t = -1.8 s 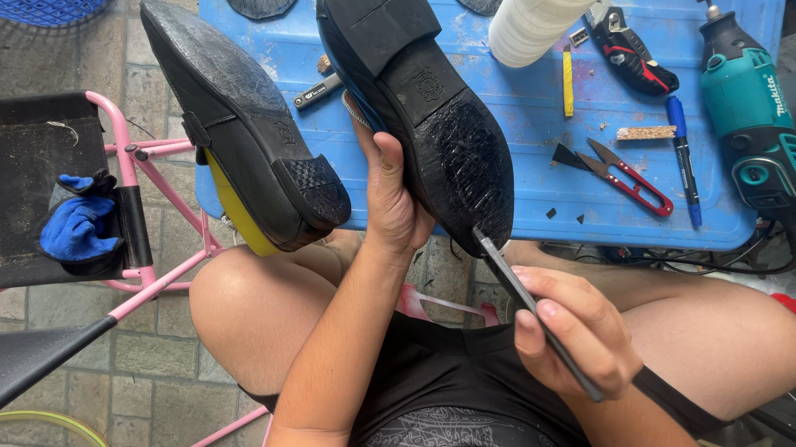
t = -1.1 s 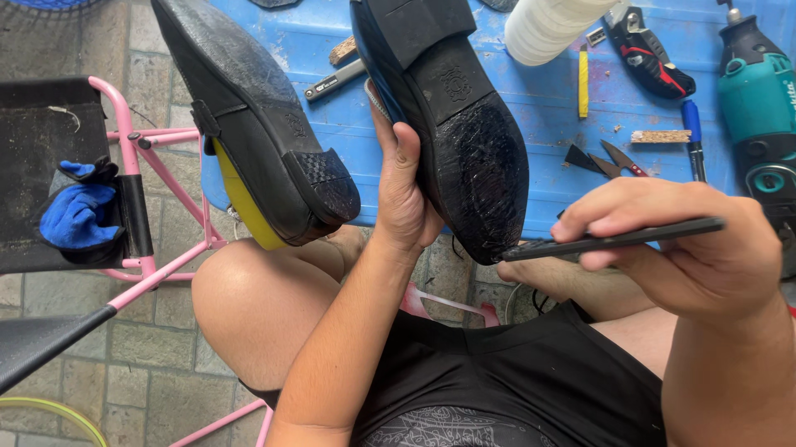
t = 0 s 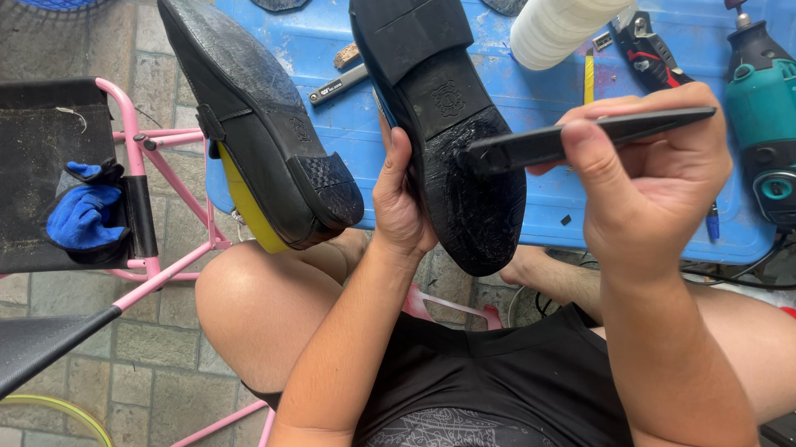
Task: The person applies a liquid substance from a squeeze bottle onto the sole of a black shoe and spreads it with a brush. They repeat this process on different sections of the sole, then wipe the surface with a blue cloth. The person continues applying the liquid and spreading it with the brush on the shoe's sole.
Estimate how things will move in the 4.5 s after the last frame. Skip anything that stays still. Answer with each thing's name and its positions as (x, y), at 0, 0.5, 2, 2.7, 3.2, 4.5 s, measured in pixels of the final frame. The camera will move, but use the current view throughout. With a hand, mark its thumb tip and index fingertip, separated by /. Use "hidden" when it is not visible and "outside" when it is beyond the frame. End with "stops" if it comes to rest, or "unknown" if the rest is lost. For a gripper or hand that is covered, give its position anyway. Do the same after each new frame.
black leather shoe: (443, 118) (436, 114) (439, 110) (444, 113) (436, 112) (430, 106)
black brush: (587, 137) (640, 141) (550, 217) (615, 119) (658, 179) (549, 305)
left hand: (395, 131)/(436, 110) (388, 133)/(436, 111) (408, 144)/(365, 93) (406, 137)/(389, 83) (394, 136)/(439, 119) (395, 145)/(361, 93)
right hand: (623, 110)/(658, 109) (639, 136)/(666, 141) (536, 193)/(586, 184) (627, 107)/(646, 113) (618, 163)/(670, 156) (532, 290)/(575, 286)

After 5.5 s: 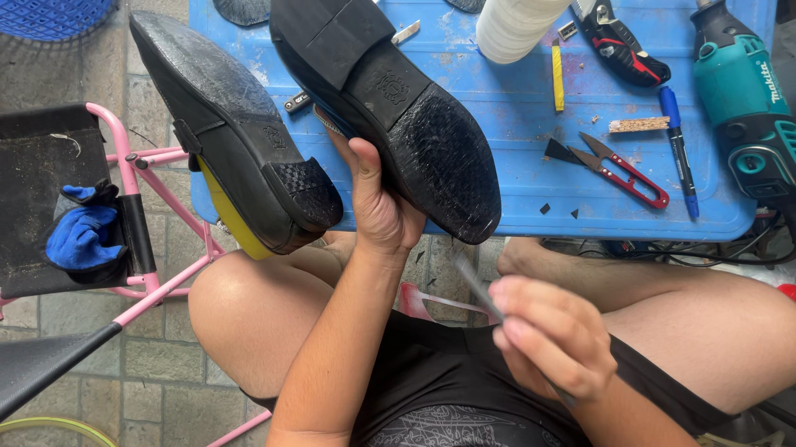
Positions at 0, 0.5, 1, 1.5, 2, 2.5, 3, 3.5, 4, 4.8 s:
black leather shoe: (391, 99) (389, 102) (380, 106) (379, 104) (380, 119) (372, 119) (383, 125) (391, 132) (402, 129) (393, 106)
black brush: (512, 328) (594, 285) (559, 262) (618, 236) (598, 231) (616, 218) (598, 190) (571, 183) (579, 159) (508, 295)
left hand: (354, 144)/(334, 95) (353, 144)/(402, 121) (339, 145)/(397, 122) (337, 144)/(395, 121) (337, 149)/(409, 109) (332, 147)/(400, 106) (344, 151)/(409, 113) (350, 153)/(395, 107) (357, 160)/(377, 105) (388, 163)/(317, 117)
right hand: (497, 324)/(521, 320) (604, 297)/(626, 279) (577, 265)/(586, 246) (628, 247)/(635, 238) (624, 213)/(632, 211) (624, 215)/(632, 213) (614, 184)/(621, 177) (632, 156)/(639, 145) (605, 137)/(606, 132) (487, 279)/(517, 265)

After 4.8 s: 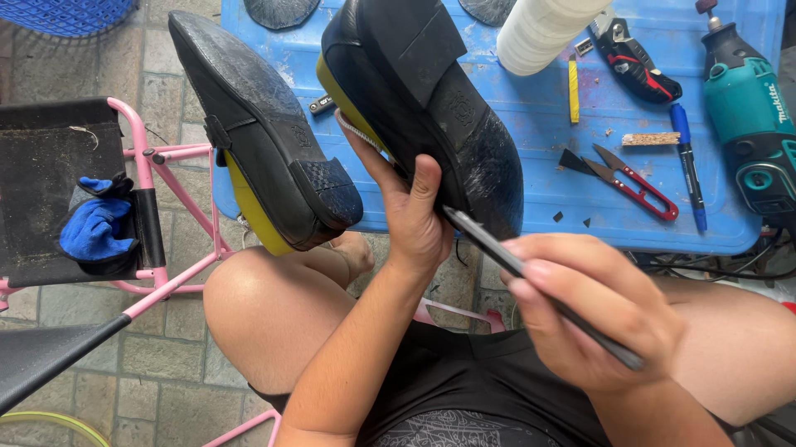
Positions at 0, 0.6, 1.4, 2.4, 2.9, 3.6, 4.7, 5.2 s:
black leather shoe: (425, 109) (419, 112) (405, 105) (407, 110) (410, 104) (413, 109) outside outside
black brush: (542, 288) (595, 248) (571, 282) (627, 317) (655, 291) (585, 276) (88, 272) (64, 259)
left hand: (422, 162)/(348, 117) (436, 167)/(337, 131) (417, 158)/(326, 134) (378, 156)/(347, 111) (389, 131)/(338, 106) (373, 155)/(428, 120) outside outside
right hand: (520, 273)/(553, 259) (563, 225)/(600, 216) (557, 279)/(582, 265) (613, 324)/(648, 317) (653, 277)/(666, 269) (562, 270)/(569, 238) (19, 268)/(28, 232) outside

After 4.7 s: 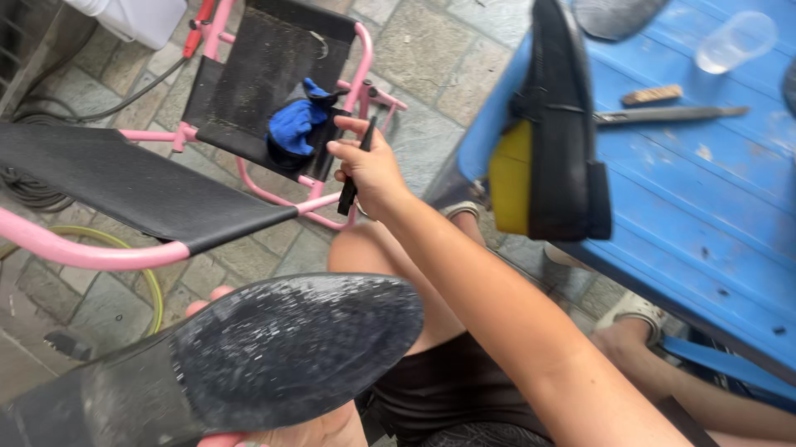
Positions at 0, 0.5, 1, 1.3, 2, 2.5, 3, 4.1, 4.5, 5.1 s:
black leather shoe: (193, 376) (145, 315) (169, 320) (235, 328) (369, 318) (405, 323) (381, 338) (374, 301) (371, 300) (367, 283)
black brush: (357, 168) (319, 144) (329, 107) (511, 302) (641, 355) (620, 329) (635, 322) (627, 324) (635, 330) (541, 269)
blue and grey cloth: (302, 124) (298, 124) (305, 130) (453, 294) (486, 360) (465, 353) (486, 359) (464, 352) (466, 353) (463, 330)
left hand: (207, 435)/(219, 309) (153, 369)/(180, 289) (163, 377)/(187, 307) (223, 386)/(247, 316) (352, 373)/(396, 321) (390, 375)/(462, 278) (378, 400)/(381, 278) (347, 353)/(400, 295) (344, 350)/(395, 301) (320, 340)/(371, 272)
right hand: (325, 139)/(333, 112) (267, 137)/(268, 74) (297, 118)/(315, 100) (482, 309)/(486, 283) (594, 351)/(602, 340) (573, 330)/(586, 319) (590, 314)/(597, 309) (581, 321)/(592, 321) (574, 333)/(599, 333) (521, 339)/(532, 324)

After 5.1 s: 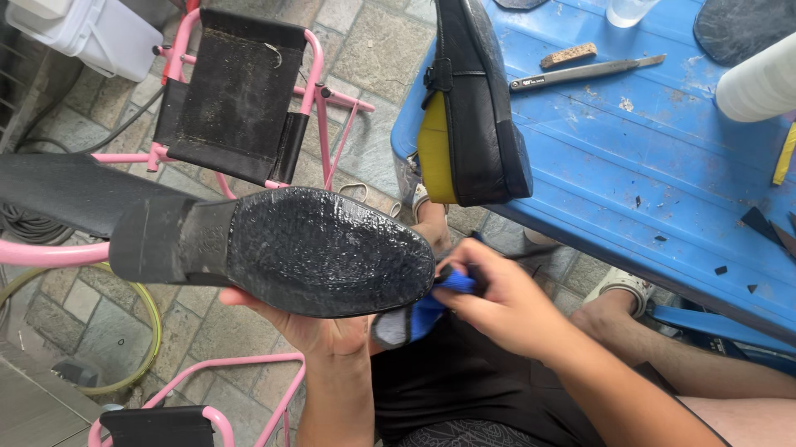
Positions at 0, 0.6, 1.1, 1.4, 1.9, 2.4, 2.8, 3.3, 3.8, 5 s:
black leather shoe: (267, 248) (189, 199) (356, 166) (394, 169) (606, 216) (688, 307) (741, 248) (679, 223) (684, 87) (691, 88)
black brush: (434, 220) (349, 176) outside (729, 278) (716, 339) (768, 336) (795, 307) outside outside hidden
blue and grey cloth: (420, 308) (254, 125) stops
white squeeze bottle: (759, 84) (759, 84) (759, 84) (759, 84) (759, 84) (759, 84) (759, 84) (759, 84) (759, 84) outside
left hand: (223, 304)/(269, 237) (149, 249)/(194, 189) (326, 221)/(380, 142) (379, 225)/(422, 144) (631, 284)/(612, 153) (657, 278)/(660, 236) (661, 311)/(672, 212) (601, 189)/(665, 230) (610, 97)/(693, 114) (626, 95)/(698, 119)
right hand: (439, 296)/(450, 281) (327, 188)/(306, 178) outside/(795, 252) (769, 275)/(735, 268) (703, 358)/(699, 271) (786, 331)/(738, 290) outside outside/(776, 127) outside outside

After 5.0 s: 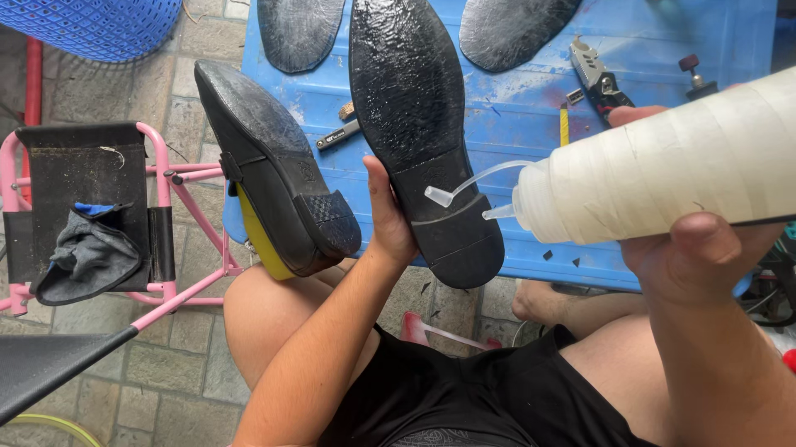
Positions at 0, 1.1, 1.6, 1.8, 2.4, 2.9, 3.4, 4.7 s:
black leather shoe: (420, 137) (419, 142) (417, 141) (418, 141) (419, 145) (418, 147) (419, 148) (406, 151)
white squeeze bottle: (672, 168) (653, 188) (655, 218) (645, 225) (605, 208) (615, 193) (628, 186) (574, 82)
right hand: (689, 219)/(708, 127) (659, 240)/(691, 138) (656, 271)/(695, 167) (643, 286)/(687, 189) (584, 268)/(627, 159) (600, 245)/(638, 156) (630, 236)/(635, 158) (585, 107)/(484, 124)

